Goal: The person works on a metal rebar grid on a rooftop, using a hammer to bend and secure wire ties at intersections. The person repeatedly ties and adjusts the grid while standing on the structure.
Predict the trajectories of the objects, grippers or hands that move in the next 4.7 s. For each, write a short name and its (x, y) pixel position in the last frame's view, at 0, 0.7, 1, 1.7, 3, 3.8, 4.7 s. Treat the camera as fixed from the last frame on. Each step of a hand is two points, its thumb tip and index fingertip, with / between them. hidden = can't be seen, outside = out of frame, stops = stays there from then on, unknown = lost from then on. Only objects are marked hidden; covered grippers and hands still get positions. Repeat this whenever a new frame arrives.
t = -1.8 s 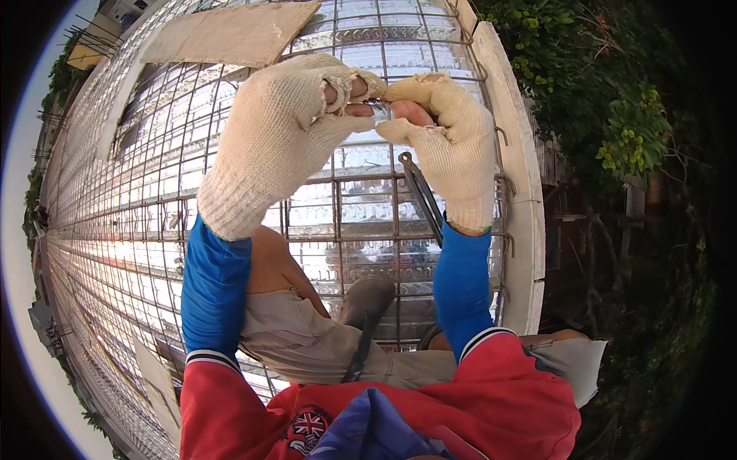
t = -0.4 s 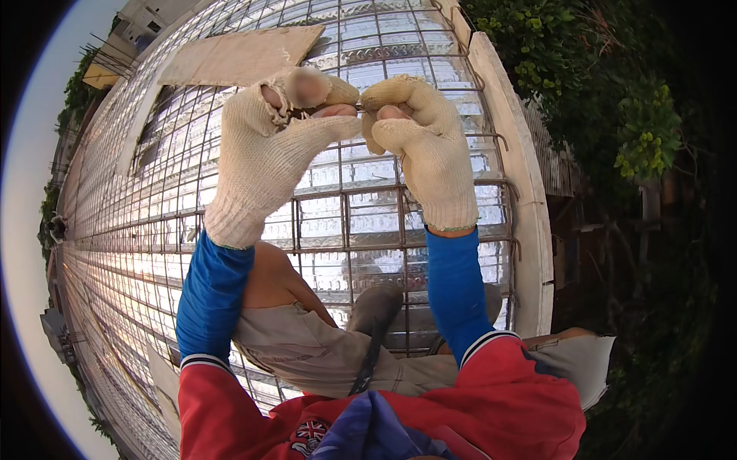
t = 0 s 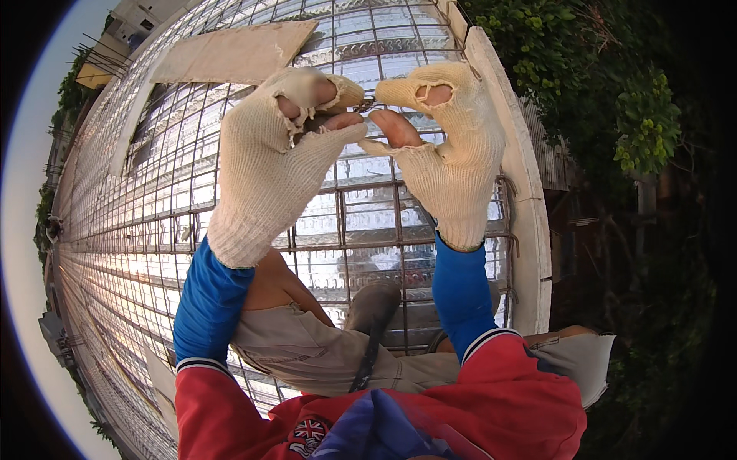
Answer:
thin metal tie wire: (367, 103) (355, 116) (341, 109) hidden (378, 108) hidden (390, 105)
left hand: (355, 132)/(337, 96) (342, 103)/(355, 110) (321, 88)/(340, 83) (331, 72)/(342, 71) (379, 139)/(365, 115) (384, 99)/(378, 98) (383, 133)/(377, 114)
right hand: (375, 119)/(395, 94) (367, 125)/(373, 105) (352, 123)/(368, 106) (357, 104)/(361, 91) (388, 106)/(400, 74) (398, 103)/(421, 105) (391, 80)/(369, 39)

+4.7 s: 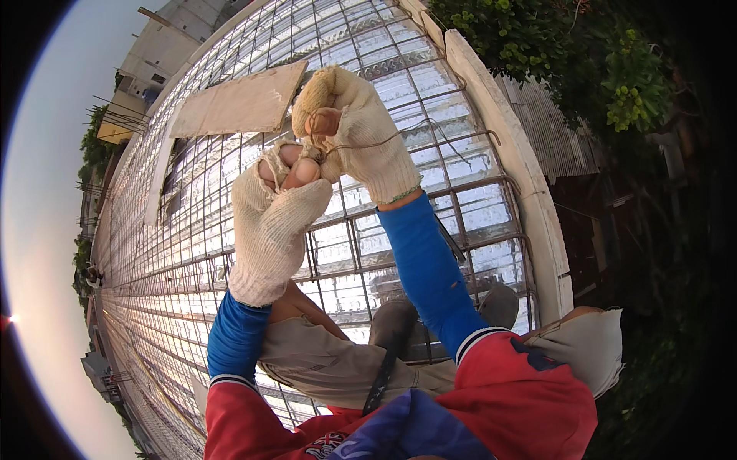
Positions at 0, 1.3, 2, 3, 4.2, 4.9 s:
thin metal tie wire: (326, 149) (295, 152) (325, 140) (328, 156) (324, 130) (321, 154)
left hand: (318, 177)/(317, 160) (286, 165)/(275, 148) (321, 176)/(309, 155) (334, 180)/(304, 151) (319, 170)/(300, 128) (322, 181)/(299, 164)
right hand: (319, 130)/(303, 96) (301, 187)/(306, 157) (329, 147)/(326, 127) (332, 168)/(343, 123) (329, 190)/(349, 136) (343, 159)/(356, 141)

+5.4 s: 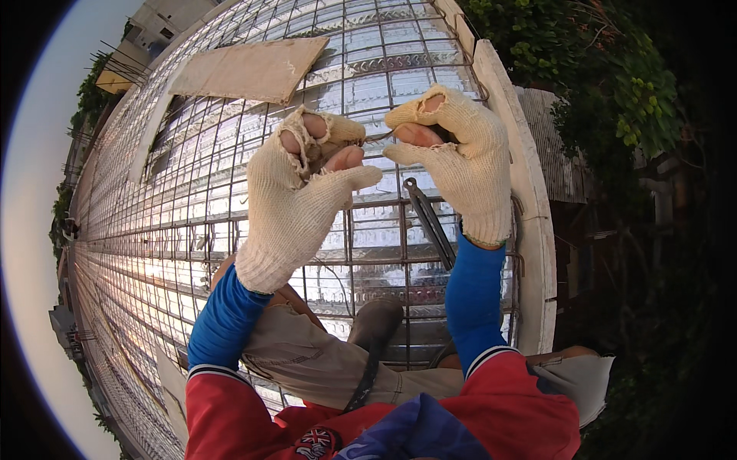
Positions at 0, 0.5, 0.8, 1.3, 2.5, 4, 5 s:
thin metal tie wire: (365, 139) (363, 137) (344, 145) (340, 159) (375, 141) (361, 150) (353, 150)
left hand: (370, 169)/(350, 142) (366, 163)/(345, 143) (348, 159)/(325, 137) (347, 190)/(324, 168) (366, 163)/(360, 121) (381, 157)/(379, 140) (373, 177)/(365, 152)
right hand: (394, 146)/(407, 129) (378, 167)/(387, 134) (345, 212)/(356, 171) (347, 138)/(355, 120) (413, 144)/(402, 127) (422, 118)/(422, 102) (376, 169)/(376, 145)

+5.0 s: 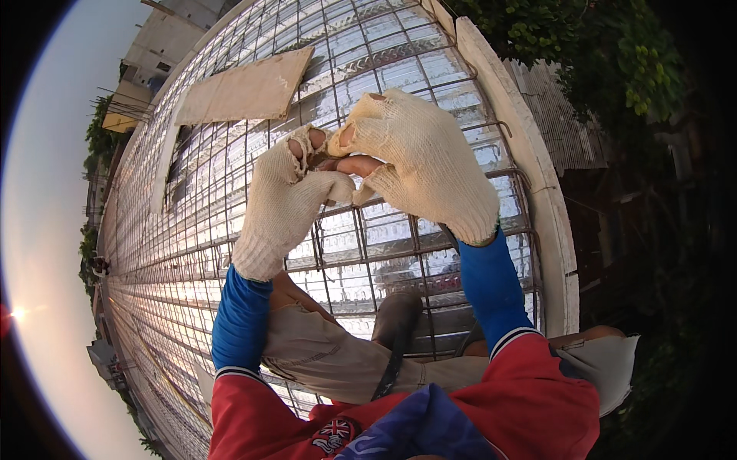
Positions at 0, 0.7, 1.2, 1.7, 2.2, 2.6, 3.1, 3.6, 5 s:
thin metal tie wire: (324, 155) (336, 160) (355, 144) (356, 140) (352, 137) (342, 134) (328, 141) hidden hidden
left hand: (350, 177)/(340, 154) (325, 136)/(349, 151) (374, 172)/(334, 152) (362, 177)/(332, 138) (343, 157)/(341, 136) (340, 149)/(331, 145) (325, 157)/(318, 143) (351, 166)/(333, 147) (327, 133)/(330, 136)
right hand: (345, 170)/(341, 147) (355, 146)/(352, 129) (355, 125)/(346, 127) (363, 115)/(349, 114) (370, 130)/(357, 109) (352, 132)/(351, 116) (331, 152)/(329, 121) (359, 151)/(334, 136) (341, 138)/(337, 135)

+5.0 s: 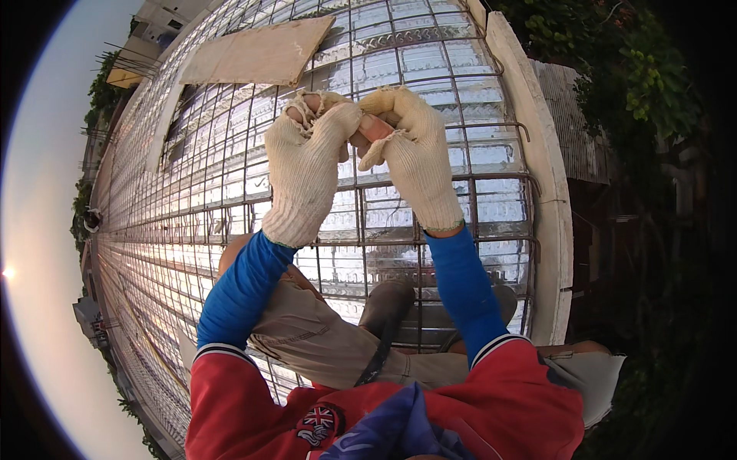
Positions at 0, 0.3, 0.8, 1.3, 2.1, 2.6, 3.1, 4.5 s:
thin metal tie wire: hidden (349, 117) (344, 118) (349, 118) (366, 116) (362, 141) (372, 127) (378, 141)
left hand: (347, 110)/(349, 113) (334, 115)/(334, 114) (327, 111)/(332, 111) (332, 120)/(327, 122) (347, 106)/(353, 118) (347, 126)/(352, 136) (348, 118)/(361, 127) (374, 152)/(359, 143)
right hand: (362, 118)/(357, 114) (345, 126)/(340, 126) (376, 108)/(354, 123) (372, 106)/(348, 121) (379, 106)/(362, 105) (376, 139)/(371, 119) (386, 125)/(377, 110) (371, 127)/(376, 118)

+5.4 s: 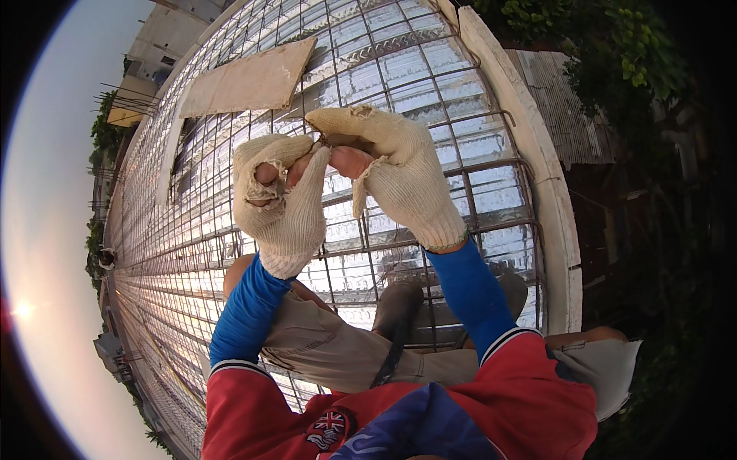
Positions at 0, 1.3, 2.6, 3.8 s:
thin metal tie wire: (321, 138) (322, 158) (329, 150) (322, 144)
left hand: (317, 171)/(290, 150) (330, 189)/(310, 160) (310, 170)/(289, 142) (320, 156)/(311, 147)
right hand: (336, 161)/(315, 120) (333, 186)/(330, 151) (354, 141)/(331, 123) (335, 160)/(339, 137)

